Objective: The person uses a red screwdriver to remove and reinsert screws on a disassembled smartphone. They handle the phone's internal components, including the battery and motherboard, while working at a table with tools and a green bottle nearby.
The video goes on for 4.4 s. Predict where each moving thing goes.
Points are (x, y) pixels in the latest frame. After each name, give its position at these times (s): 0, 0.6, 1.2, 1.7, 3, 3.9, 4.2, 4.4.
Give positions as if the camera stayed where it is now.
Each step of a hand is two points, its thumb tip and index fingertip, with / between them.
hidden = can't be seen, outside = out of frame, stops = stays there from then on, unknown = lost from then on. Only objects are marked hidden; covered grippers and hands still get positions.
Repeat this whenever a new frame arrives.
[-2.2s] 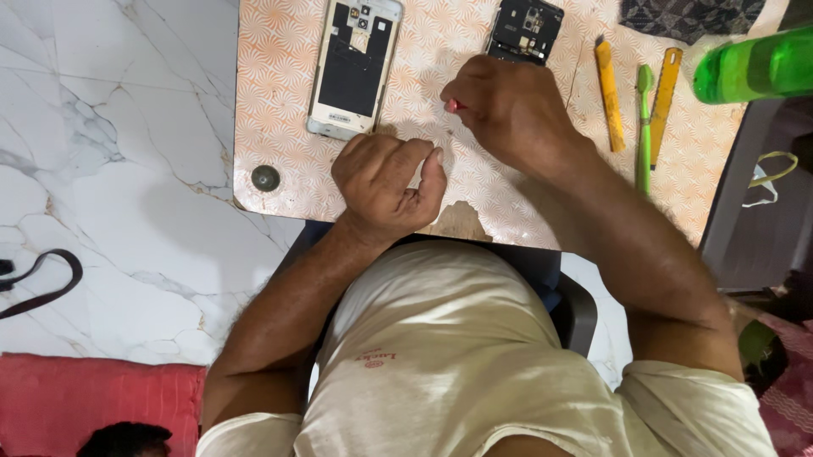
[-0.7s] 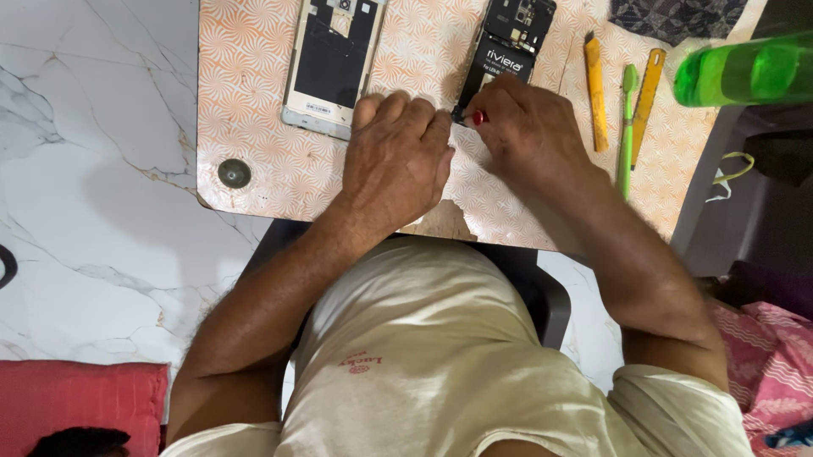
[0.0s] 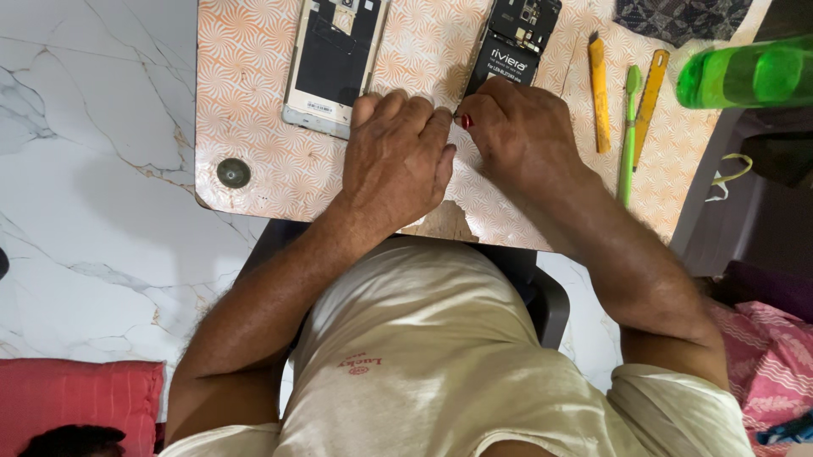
opened black smartphone with battery: (508, 61) (515, 65) (527, 46) (540, 59) (531, 26) (523, 24) (519, 21) (515, 16)
red screwdriver: (467, 121) (473, 129) (488, 138) (491, 141) (549, 129) (510, 134) (504, 126) (497, 119)
left hand: (450, 153)/(445, 111) (513, 40)/(497, 16) (521, 48)/(510, 29) (508, 67)/(494, 61) outside outside outside outside
right hand: (475, 134)/(464, 112) (472, 120)/(472, 115) (496, 139)/(498, 136) (496, 138)/(498, 134) (525, 114)/(538, 111) (492, 111)/(500, 113) (495, 113)/(500, 103) (497, 109)/(497, 95)

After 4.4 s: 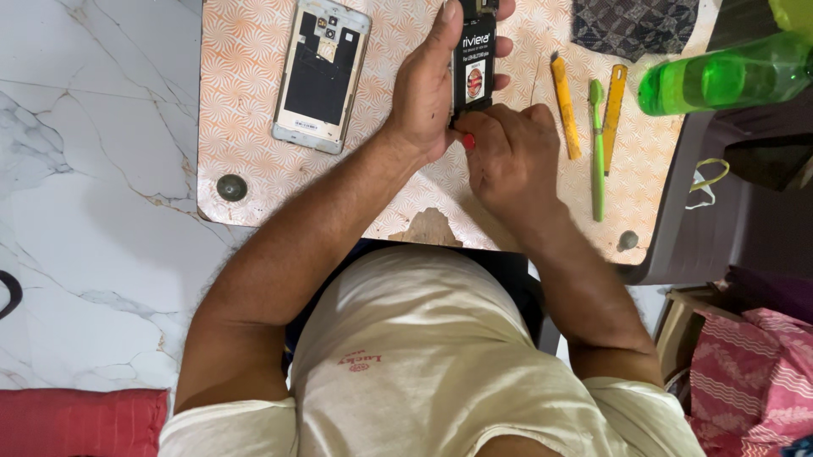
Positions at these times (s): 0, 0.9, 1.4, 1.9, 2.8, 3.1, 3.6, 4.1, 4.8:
red screwdriver: (467, 141) (470, 170) (480, 168) (485, 161) (463, 155) (489, 158) (485, 162) (478, 162) (481, 155)
left hand: (441, 12)/outside (423, 7)/outside (429, 11)/(496, 2) (428, 11)/(492, 5) (433, 10)/(494, 8) (433, 11)/(490, 4) (438, 16)/(492, 3) stops
right hand: (467, 133)/(465, 121) (459, 152)/(451, 118) (464, 145)/(461, 115) (458, 138)/(461, 115) (461, 138)/(459, 119) (463, 129)/(477, 125) (453, 133)/(468, 132) stops

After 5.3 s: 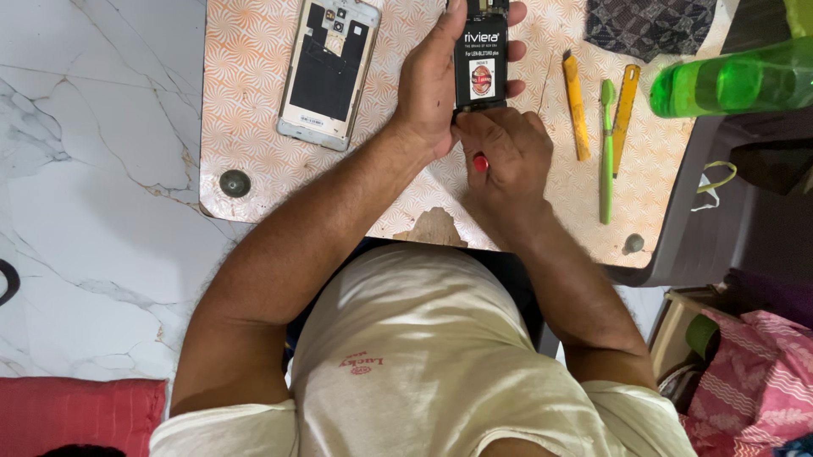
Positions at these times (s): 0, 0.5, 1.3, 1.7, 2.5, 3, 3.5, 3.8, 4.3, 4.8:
red screwdriver: (480, 163) (477, 172) (495, 157) (485, 157) (490, 156) (496, 158) (497, 165) (498, 162) (497, 159) (490, 162)
left hand: (449, 10)/(504, 1) (442, 4)/(500, 0) (449, 7)/(500, 1) (451, 5)/outside (452, 3)/outside (450, 5)/(509, 1) (450, 4)/outside (458, 9)/outside (465, 15)/outside (455, 8)/(506, 3)
right hand: (465, 131)/(461, 119) (470, 144)/(454, 124) (461, 130)/(466, 119) (461, 130)/(467, 121) (463, 129)/(477, 131) (467, 130)/(474, 128) (469, 133)/(477, 129) (466, 131)/(477, 127) (466, 132)/(477, 125) (465, 130)/(470, 121)

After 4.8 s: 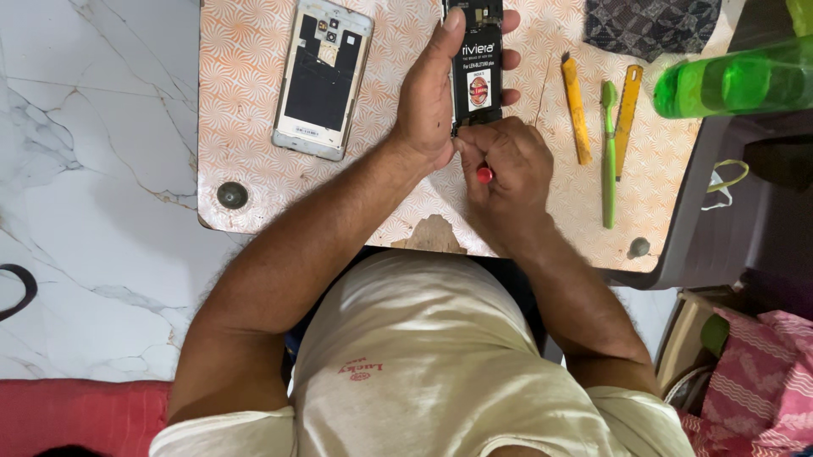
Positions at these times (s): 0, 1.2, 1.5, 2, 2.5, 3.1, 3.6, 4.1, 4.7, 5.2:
red screwdriver: (484, 174) (472, 193) (503, 206) (534, 148) (522, 134) (521, 132) (519, 128) stops
right hand: (459, 142)/(463, 134) (465, 166)/(452, 130) (473, 179)/(473, 160) (515, 145)/(558, 117) (523, 132)/(558, 116) (522, 130)/(555, 112) (516, 119)/(549, 105) (491, 127)/(530, 87) (493, 117)/(524, 74) (492, 117)/(522, 78)

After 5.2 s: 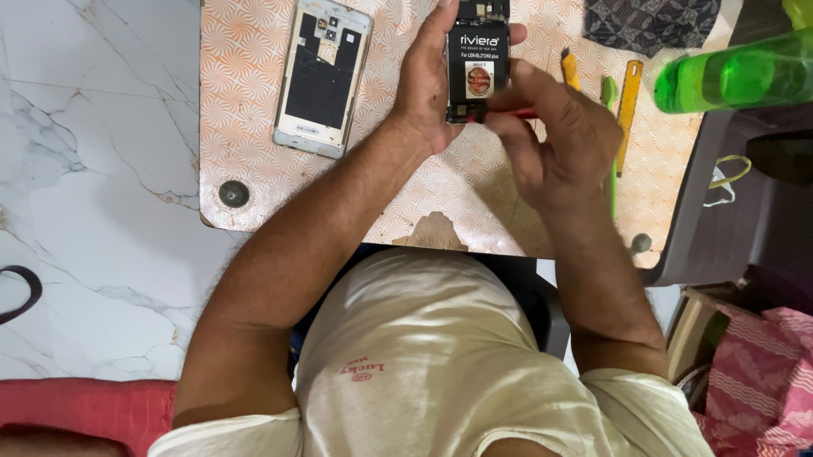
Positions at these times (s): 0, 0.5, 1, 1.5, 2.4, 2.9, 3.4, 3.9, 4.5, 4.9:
right hand: (490, 110)/(518, 68) (501, 102)/(524, 60) (497, 104)/(520, 65) (492, 102)/(512, 74) (490, 110)/(495, 75) (491, 104)/(518, 55) (497, 99)/(516, 69) (497, 105)/(515, 75) (498, 109)/(530, 72) (510, 108)/(531, 64)

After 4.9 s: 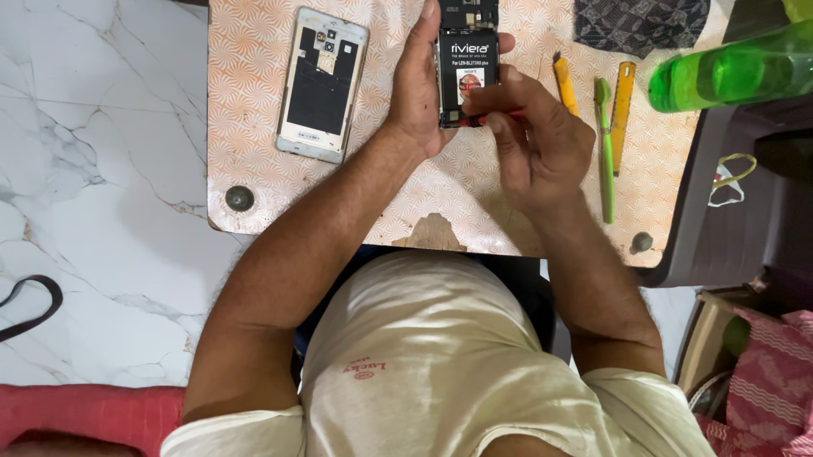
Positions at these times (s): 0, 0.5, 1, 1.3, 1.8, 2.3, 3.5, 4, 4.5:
opened black smartphone with battery: (469, 61) (471, 62) (462, 65) (466, 69) (475, 82) (471, 104) (448, 95) stops
red screwdriver: (508, 116) (505, 120) (482, 127) (504, 125) (593, 111) (577, 104) (317, 146) (307, 148) (493, 135)
left hand: (422, 13)/(488, 17) (428, 13)/(490, 19) (429, 22)/(493, 34) (432, 18)/(493, 30) (469, 68)/(466, 63) (461, 112)/(444, 91) (472, 215)/(462, 199) (475, 211)/(465, 202) (441, 175)/(444, 166)
right hand: (492, 112)/(507, 69) (475, 111)/(493, 81) (474, 118)/(483, 94) (487, 118)/(510, 75) (585, 106)/(639, 67) (577, 95)/(601, 54) (329, 133)/(323, 123) (318, 139)/(314, 120) (481, 139)/(487, 140)

